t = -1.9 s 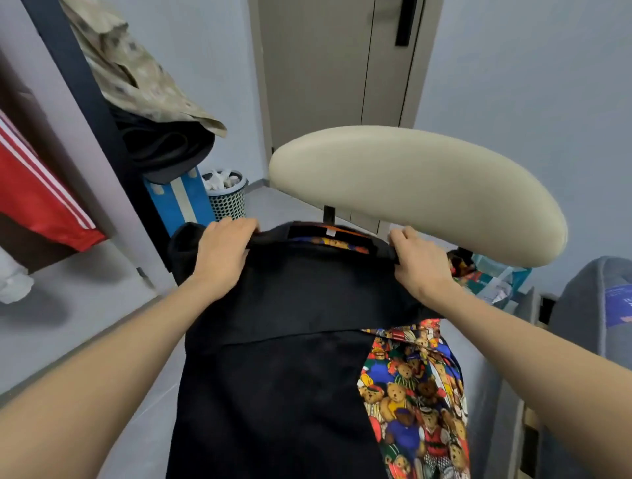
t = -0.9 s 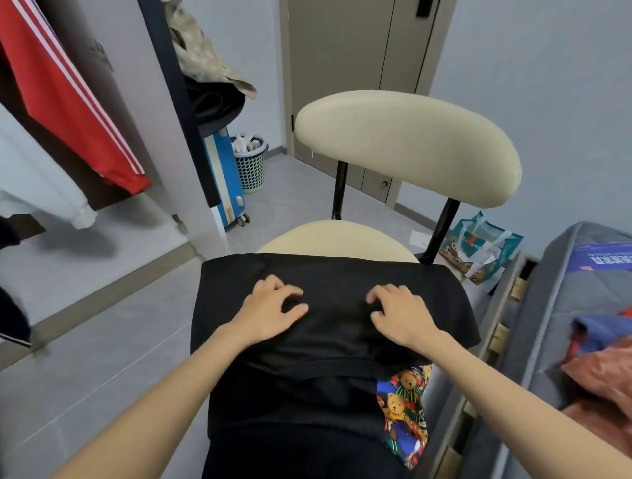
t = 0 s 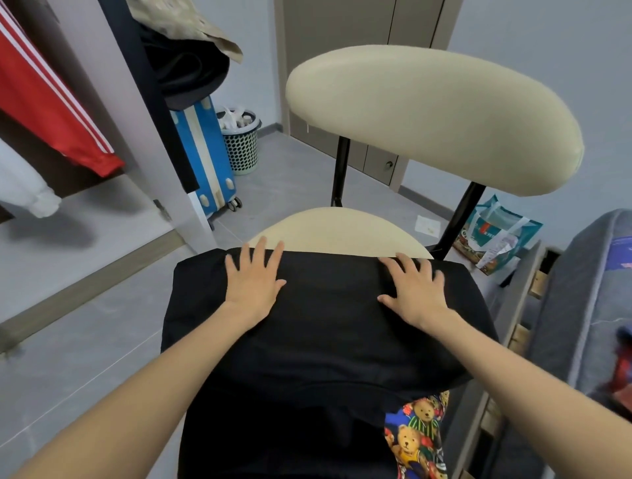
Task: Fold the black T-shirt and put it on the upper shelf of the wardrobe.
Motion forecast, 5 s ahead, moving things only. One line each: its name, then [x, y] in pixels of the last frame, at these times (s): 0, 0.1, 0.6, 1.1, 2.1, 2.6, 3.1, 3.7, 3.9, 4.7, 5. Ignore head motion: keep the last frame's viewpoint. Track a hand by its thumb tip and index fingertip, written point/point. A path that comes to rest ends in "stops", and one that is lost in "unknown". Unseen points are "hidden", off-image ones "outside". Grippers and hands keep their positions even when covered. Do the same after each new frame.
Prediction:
black T-shirt with teddy bear print: [321, 356] [321, 353] [322, 347] [335, 269] [328, 307] [354, 297] [350, 299] [332, 312] [338, 311] [312, 302] [307, 307]
left hand: [286, 276]/[279, 237] [287, 279]/[287, 236] [253, 271]/[255, 253] [236, 159]/[250, 137] [255, 291]/[250, 279] [222, 233]/[201, 228] [193, 238]/[191, 244] [149, 307]/[158, 316] [136, 308]/[155, 309] [386, 293]/[384, 264] [384, 297]/[373, 264]
right hand: [376, 293]/[382, 254] [378, 294]/[371, 245] [389, 282]/[384, 259] [434, 166]/[421, 144] [373, 314]/[364, 298] [273, 266]/[269, 241] [275, 267]/[283, 243] [229, 365]/[235, 306] [272, 343]/[262, 302] [445, 275]/[449, 258] [441, 254]/[458, 260]

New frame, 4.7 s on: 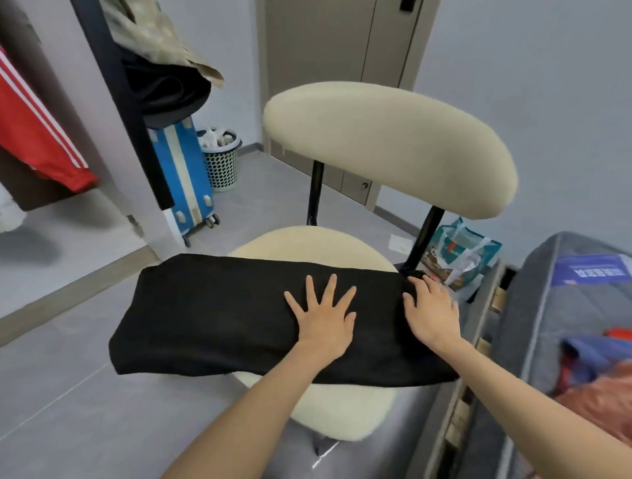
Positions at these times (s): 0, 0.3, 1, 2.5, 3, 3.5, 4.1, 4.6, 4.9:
black T-shirt with teddy bear print: [281, 318] [277, 323] [283, 322] [297, 347] [303, 336] [275, 323] [297, 154] [337, 329] [335, 352]
left hand: [353, 308]/[351, 281] [350, 312]/[341, 280] [333, 316]/[334, 289] [283, 309]/[269, 274] [304, 274]/[288, 266] [238, 270]/[247, 200] [200, 30]/outside [290, 362]/[267, 343] [293, 375]/[273, 356]
right hand: [406, 291]/[411, 275] [404, 271]/[421, 277] [350, 304]/[349, 280] [364, 312]/[352, 298] [339, 308]/[387, 287] [334, 297]/[348, 219] [389, 44]/outside [400, 376]/[388, 337] [384, 391]/[392, 356]

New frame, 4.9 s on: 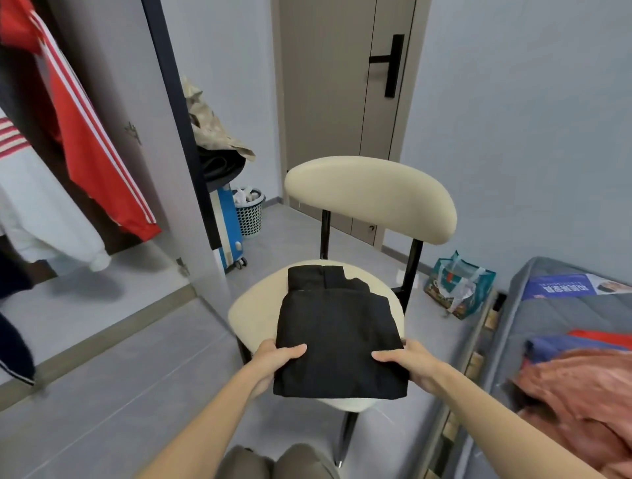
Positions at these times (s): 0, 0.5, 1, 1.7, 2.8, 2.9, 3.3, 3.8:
black T-shirt with teddy bear print: [338, 336] [337, 288] [331, 310] [331, 303] [329, 313] [330, 312] [327, 310] [264, 270]
left hand: [308, 347]/[295, 342] [309, 274]/[296, 271] [297, 291]/[286, 279] [295, 283]/[281, 271] [313, 288]/[298, 275] [313, 287]/[297, 275] [310, 283]/[297, 272] [231, 242]/[213, 233]
right hand: [370, 358]/[380, 343] [367, 275]/[374, 264] [368, 293]/[381, 284] [369, 293]/[380, 278] [347, 292]/[363, 280] [346, 291]/[363, 280] [346, 289]/[362, 275] [287, 234]/[301, 215]

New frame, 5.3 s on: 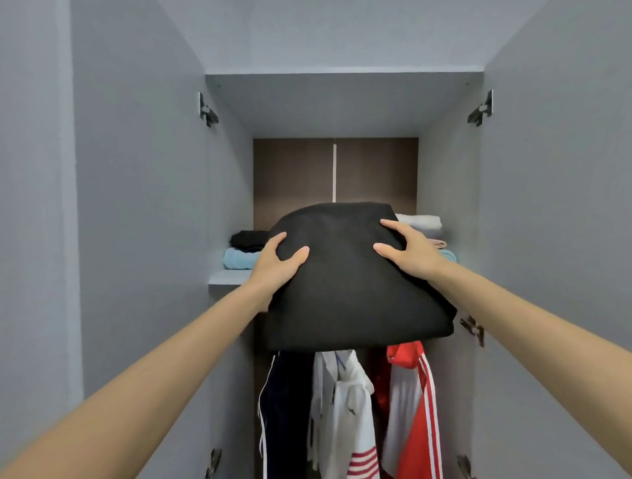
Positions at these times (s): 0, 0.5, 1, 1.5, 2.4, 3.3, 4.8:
black T-shirt with teddy bear print: [354, 278] [317, 222] [293, 210] [280, 231] [279, 235] [295, 227] hidden
left hand: [307, 244]/[286, 229] [296, 211]/[276, 193] [291, 215]/[278, 196] [287, 223]/[270, 215] [266, 219]/[263, 224] [291, 234]/[289, 221] outside
right hand: [374, 243]/[380, 219] [336, 197]/[325, 178] [306, 186]/[287, 176] [289, 217]/[273, 212] [284, 217]/[280, 217] [317, 233]/[311, 228] unknown

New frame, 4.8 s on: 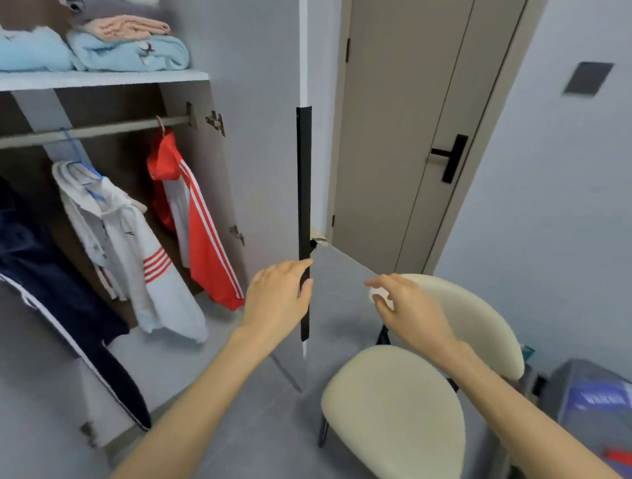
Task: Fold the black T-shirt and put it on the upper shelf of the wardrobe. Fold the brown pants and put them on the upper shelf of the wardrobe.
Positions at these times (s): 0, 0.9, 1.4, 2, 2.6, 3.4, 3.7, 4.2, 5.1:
brown fleece pants: hidden outside outside outside outside [427, 359] [366, 371] [331, 344] [258, 370]
left hand: [309, 274]/[310, 253] outside/[587, 461] outside/[606, 478] outside [622, 465]/outside [406, 281]/[409, 278] [367, 268]/[359, 271] [338, 305]/[308, 240] [239, 299]/[221, 282]
right hand: [375, 292]/[366, 281] outside outside outside outside [466, 293]/[458, 278] [395, 326]/[382, 276] [343, 227]/[334, 223] [288, 251]/[305, 253]

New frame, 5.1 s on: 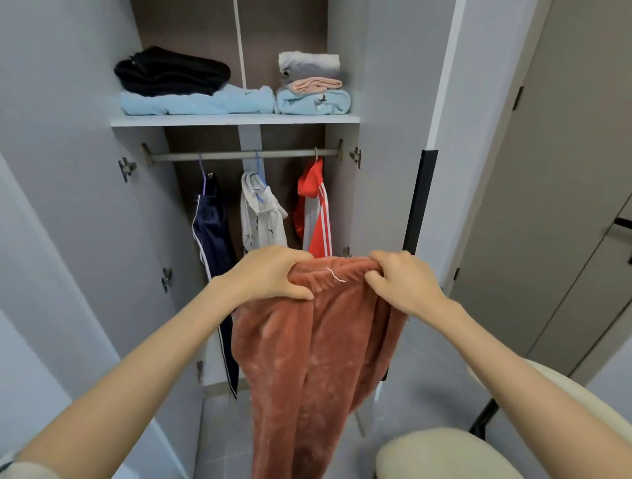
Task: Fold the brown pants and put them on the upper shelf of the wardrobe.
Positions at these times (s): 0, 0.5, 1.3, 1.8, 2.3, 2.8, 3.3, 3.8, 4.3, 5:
brown fleece pants: [311, 356] [296, 355] [311, 344] [319, 343] [322, 336] [385, 314] [505, 446] outside outside outside
left hand: [317, 294]/[309, 275] [248, 289]/[247, 286] [298, 229]/[323, 255] [296, 271]/[302, 271] [335, 258]/[331, 237] [411, 271]/[401, 250] [563, 421]/[543, 382] outside outside outside
right hand: [372, 271]/[384, 276] [347, 267]/[350, 274] [310, 286]/[320, 253] [337, 270]/[337, 234] [387, 244]/[375, 233] [456, 256]/[439, 238] [604, 396]/[579, 370] outside outside outside

